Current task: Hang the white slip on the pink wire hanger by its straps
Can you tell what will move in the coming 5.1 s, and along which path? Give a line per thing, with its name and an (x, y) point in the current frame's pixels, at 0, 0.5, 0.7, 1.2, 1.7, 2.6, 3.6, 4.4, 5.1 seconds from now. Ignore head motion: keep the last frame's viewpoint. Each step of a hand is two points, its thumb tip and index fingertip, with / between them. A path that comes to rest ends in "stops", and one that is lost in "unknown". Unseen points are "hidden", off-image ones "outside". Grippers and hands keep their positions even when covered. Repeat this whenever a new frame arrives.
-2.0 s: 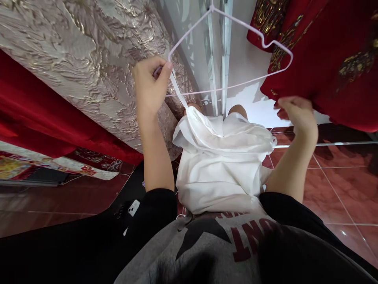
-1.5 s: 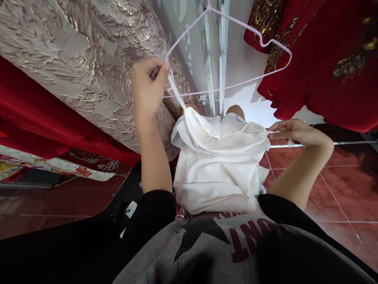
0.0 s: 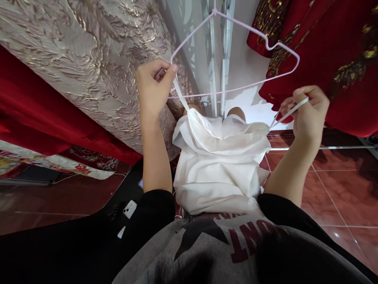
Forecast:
pink wire hanger: (221, 56) (219, 55) (219, 57) (219, 60) (221, 60) (211, 60) (210, 60) (230, 58) (220, 58)
left hand: (181, 67)/(176, 77) (181, 67)/(174, 74) (183, 70)/(173, 75) (165, 76)/(161, 74) (175, 74)/(180, 79) (178, 90)/(185, 97) (177, 90)/(184, 98) unknown
right hand: (296, 94)/(301, 94) (275, 51)/(286, 46) (276, 56)/(276, 39) (216, 99)/(213, 98) (219, 96)/(222, 101) (259, 88)/(263, 78) (236, 85)/(240, 66) (239, 88)/(248, 80) (264, 82)/(255, 74)

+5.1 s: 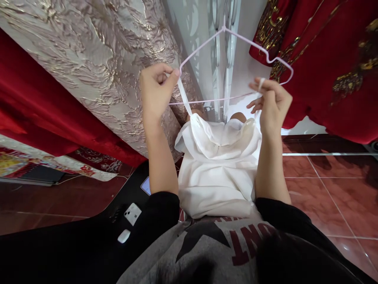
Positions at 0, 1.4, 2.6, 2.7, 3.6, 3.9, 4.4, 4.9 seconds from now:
pink wire hanger: (224, 68) (225, 71) (217, 70) (217, 69) (221, 69) (223, 69) (232, 68) (230, 69)
left hand: (179, 71)/(180, 81) (194, 100)/(182, 88) (185, 96)/(187, 99) (185, 96)/(186, 99) (186, 97)/(186, 100) (190, 98)/(189, 100) (157, 99)/(147, 88) (173, 97)/(148, 76)
right hand: (265, 90)/(257, 82) (219, 106)/(218, 108) (250, 94)/(249, 83) (262, 87)/(271, 71) (297, 85)/(323, 67) (242, 96)/(243, 91) (244, 95)/(252, 84) (241, 96)/(250, 86)

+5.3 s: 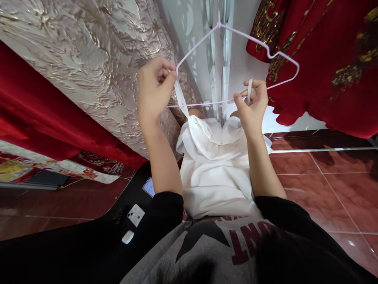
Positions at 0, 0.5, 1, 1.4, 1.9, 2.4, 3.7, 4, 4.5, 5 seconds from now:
left hand: (183, 73)/(177, 72) (186, 80)/(181, 84) (181, 76)/(179, 83) (180, 80)/(179, 83) (184, 89)/(184, 85) (177, 86)/(170, 86) (130, 101)/(128, 90) (190, 103)/(191, 97) (191, 101)/(191, 103) (190, 102)/(189, 102)
right hand: (236, 95)/(245, 86) (304, 80)/(298, 65) (300, 54)/(298, 50) (272, 57)/(273, 63) (255, 75)/(252, 56) (216, 104)/(213, 102) (216, 110)/(209, 104) (213, 111)/(208, 104) (258, 90)/(257, 82) (318, 67)/(314, 62)

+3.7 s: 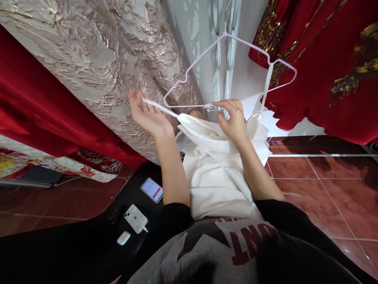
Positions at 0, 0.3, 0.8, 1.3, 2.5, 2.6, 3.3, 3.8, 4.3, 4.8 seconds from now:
left hand: (136, 100)/(135, 89) (195, 104)/(195, 99) (196, 103)/(196, 105) (194, 104)/(194, 104) (194, 95)/(183, 80) (196, 94)/(189, 80) (180, 83)/(181, 81) (186, 84)/(182, 80) (174, 82)/(167, 76) (174, 85)/(178, 81)
right hand: (220, 112)/(213, 106) (217, 113)/(212, 106) (261, 95)/(260, 88) (319, 77)/(315, 72) (232, 101)/(235, 106) (231, 101)/(234, 107) (298, 79)/(298, 66) (265, 80)/(273, 81) (275, 73)/(272, 81) (237, 87)/(231, 90)

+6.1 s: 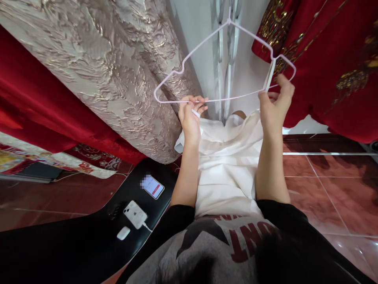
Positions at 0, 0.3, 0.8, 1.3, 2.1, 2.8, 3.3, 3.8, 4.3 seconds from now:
pink wire hanger: (227, 65) (228, 64) (229, 65) (233, 65) (239, 64) (234, 64) stops
white slip with straps: (227, 163) (227, 163) (228, 164) (225, 164) (218, 163) (222, 162) (226, 162) (219, 163) (219, 163)
left hand: (193, 99)/(194, 103) (190, 100)/(191, 104) (191, 100)/(191, 104) (194, 101)/(196, 104) (170, 98)/(165, 83) (189, 74)/(185, 73) (191, 75)/(183, 74) (183, 85)/(180, 79) (186, 90)/(185, 93)
right hand: (261, 91)/(272, 76) (262, 84)/(258, 86) (291, 40)/(281, 40) (247, 91)/(249, 85) (233, 97)/(246, 85) (295, 79)/(286, 69) (271, 63)/(278, 56) (220, 100)/(218, 103) (218, 104)/(216, 106)

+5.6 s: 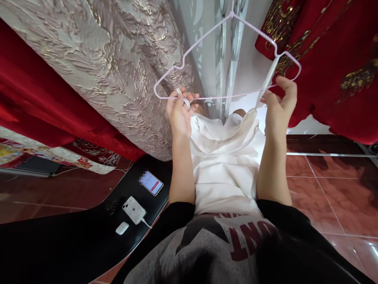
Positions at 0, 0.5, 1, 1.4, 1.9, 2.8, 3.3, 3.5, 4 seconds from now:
pink wire hanger: (229, 60) (233, 59) (239, 58) (251, 60) (241, 59) (232, 60) (224, 60) (228, 59) (237, 55)
left hand: (181, 91)/(185, 93) (183, 93)/(185, 92) (189, 95)/(190, 91) (157, 101)/(153, 90) (190, 83)/(190, 82) (167, 69)/(170, 76) (153, 76)/(153, 71) (154, 79)/(161, 76) (177, 85)/(179, 87)
right hand: (269, 92)/(278, 78) (337, 38)/(320, 20) (240, 89)/(234, 88) (241, 96)/(243, 95) (236, 99)/(236, 100) (292, 57)/(290, 46) (280, 71)/(275, 79) (283, 65)/(277, 78) (268, 76)/(263, 62)

